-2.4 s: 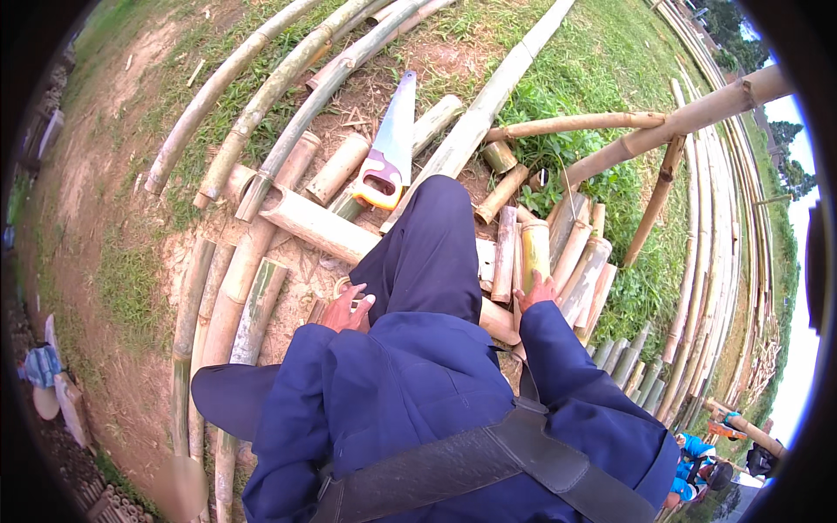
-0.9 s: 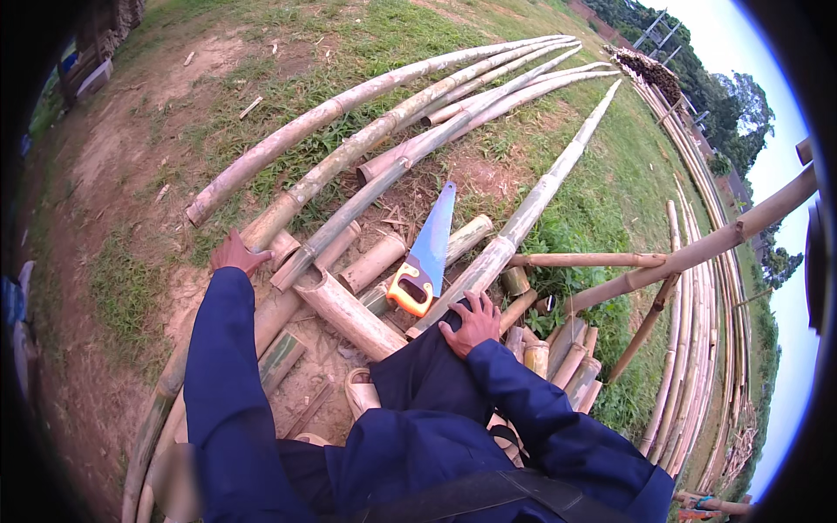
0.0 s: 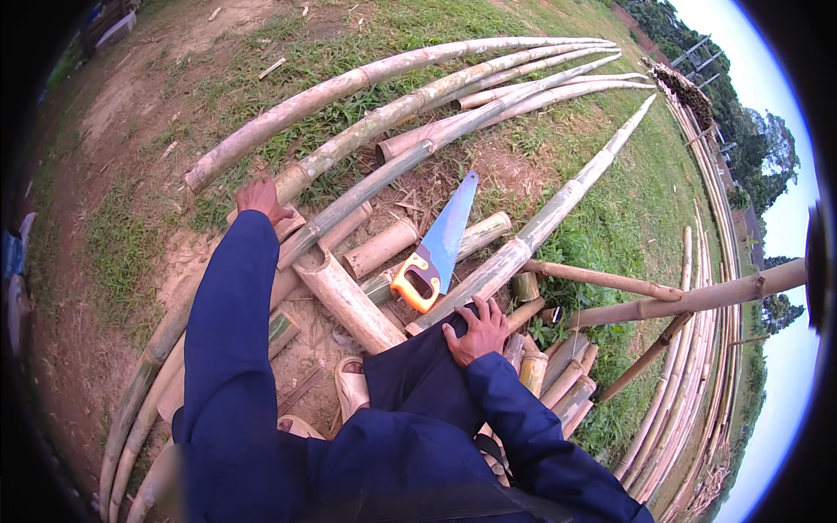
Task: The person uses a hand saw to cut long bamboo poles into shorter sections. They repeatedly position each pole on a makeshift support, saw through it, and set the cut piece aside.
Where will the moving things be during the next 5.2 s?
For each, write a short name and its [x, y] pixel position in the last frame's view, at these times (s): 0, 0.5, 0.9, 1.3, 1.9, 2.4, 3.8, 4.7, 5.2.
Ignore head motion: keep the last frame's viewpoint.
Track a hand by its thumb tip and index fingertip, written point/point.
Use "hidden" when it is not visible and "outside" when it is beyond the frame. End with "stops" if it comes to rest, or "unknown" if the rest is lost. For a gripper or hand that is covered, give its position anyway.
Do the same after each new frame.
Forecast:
long grey-green bamboo pole: [429, 145] [429, 145] [429, 145] [429, 145] [426, 149] [465, 129] [274, 254] [363, 183] [365, 182]
long mottled yellowish bamboo pole: [386, 118] [425, 101] [429, 96] [394, 70] [407, 108] stops
left hand: [290, 214]/[267, 185] [296, 217]/[279, 197] [303, 205]/[284, 167] [241, 142]/[243, 110] [313, 241]/[308, 219] [328, 230]/[319, 208] [159, 421]/[144, 416] [183, 395]/[170, 387] [223, 330]/[191, 300]
right hand: [447, 328]/[460, 309] [441, 322]/[454, 302] [443, 327]/[458, 307] [443, 327]/[457, 305] [444, 329]/[457, 308] [441, 328]/[455, 309] [459, 311]/[473, 276] [427, 318]/[434, 295] [412, 287]/[419, 267]

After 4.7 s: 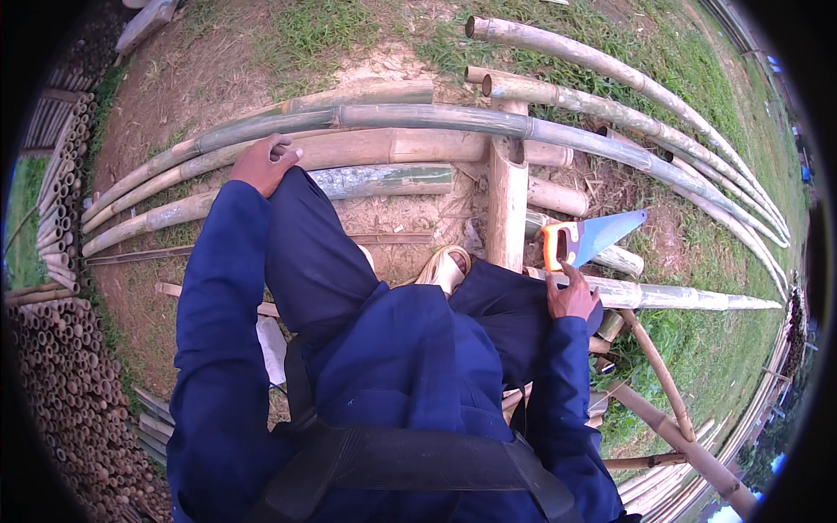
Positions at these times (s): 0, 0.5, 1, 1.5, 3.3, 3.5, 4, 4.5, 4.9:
hand saw with orange handle: [588, 238] [585, 239] [599, 238] [691, 307] [632, 229] [633, 232] [634, 240] [633, 254] [636, 256]
long grey-green bamboo pole: [588, 141] [591, 142] [534, 131] [595, 170] [564, 137] [555, 129] [554, 131] [579, 137] [579, 145]
left hand: [304, 156]/[291, 142] [381, 140]/[372, 98] [378, 135]/[368, 117] [535, 168]/[531, 146] [314, 112]/[303, 121] [303, 116]/[290, 122] [313, 130]/[292, 107] [335, 131]/[329, 100] [340, 138]/[333, 117]
right hand: [548, 275]/[564, 264] [544, 245]/[558, 237] [563, 241]/[578, 236] [670, 300]/[671, 303] [599, 292]/[605, 284] [607, 286]/[603, 284] [610, 294]/[608, 294] [611, 301]/[614, 297] [597, 304]/[599, 301]

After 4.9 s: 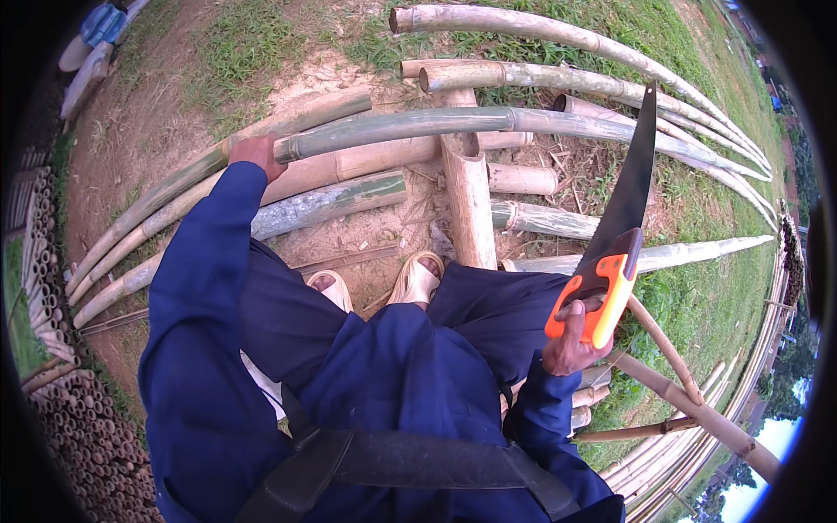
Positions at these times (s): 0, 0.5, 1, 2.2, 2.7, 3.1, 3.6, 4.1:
hand saw with orange handle: [617, 233] [461, 206] [388, 194] [377, 159] [375, 167] [376, 153] [377, 168] [374, 153]
long grey-green bamboo pole: [536, 120] [562, 128] [552, 117] [546, 119] stops
left hand: [284, 165]/[272, 144] [361, 148]/[353, 137] [358, 153]/[352, 127] [356, 149]/[354, 139] stops
right hand: [578, 301]/[580, 296] [451, 313]/[468, 282] [387, 271]/[397, 257] [368, 229]/[376, 236] [366, 231]/[374, 236] [369, 224]/[376, 235] [363, 224]/[371, 235] [365, 215]/[374, 228]

